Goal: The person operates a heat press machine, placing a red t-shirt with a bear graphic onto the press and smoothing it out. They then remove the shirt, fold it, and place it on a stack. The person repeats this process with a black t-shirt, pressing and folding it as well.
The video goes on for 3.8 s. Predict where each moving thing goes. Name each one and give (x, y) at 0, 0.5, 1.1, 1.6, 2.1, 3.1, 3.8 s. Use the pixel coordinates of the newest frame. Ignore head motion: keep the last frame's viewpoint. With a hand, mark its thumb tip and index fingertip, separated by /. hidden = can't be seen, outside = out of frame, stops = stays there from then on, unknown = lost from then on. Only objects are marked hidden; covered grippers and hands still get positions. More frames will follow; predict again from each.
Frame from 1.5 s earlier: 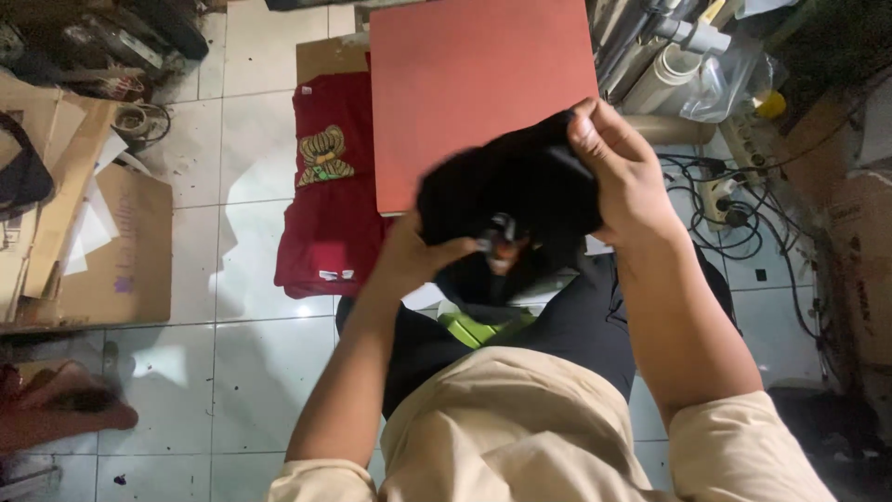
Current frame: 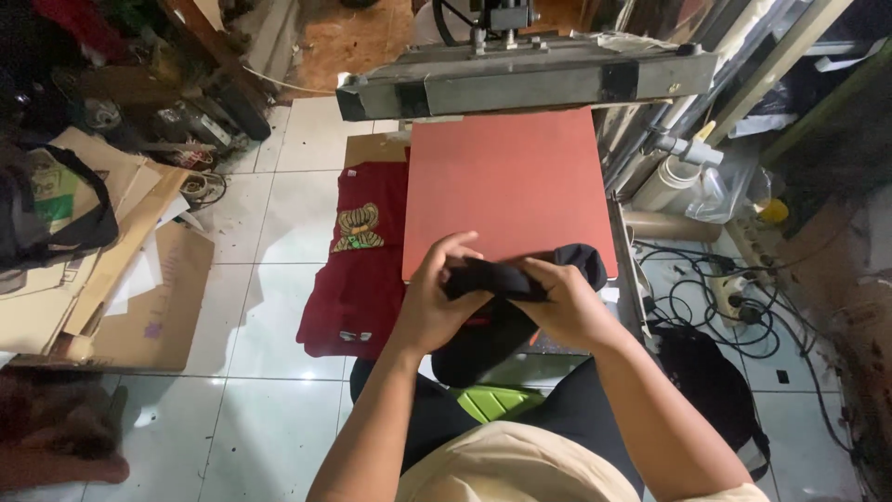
black t-shirt with bear graphic: (499, 307) (520, 287) (508, 302) (511, 290) (515, 229) (507, 247) (513, 252)
left hand: (492, 294)/(475, 238) (515, 302)/(523, 286) (523, 306)/(527, 299) (442, 282)/(426, 275) (437, 184)/(413, 147) (462, 247)/(461, 259) (403, 208)/(405, 210)
right hand: (506, 300)/(495, 275) (557, 258)/(555, 261) (510, 314)/(496, 272) (589, 251)/(602, 241) (597, 186)/(620, 141) (562, 263)/(565, 270) (614, 221)/(629, 184)

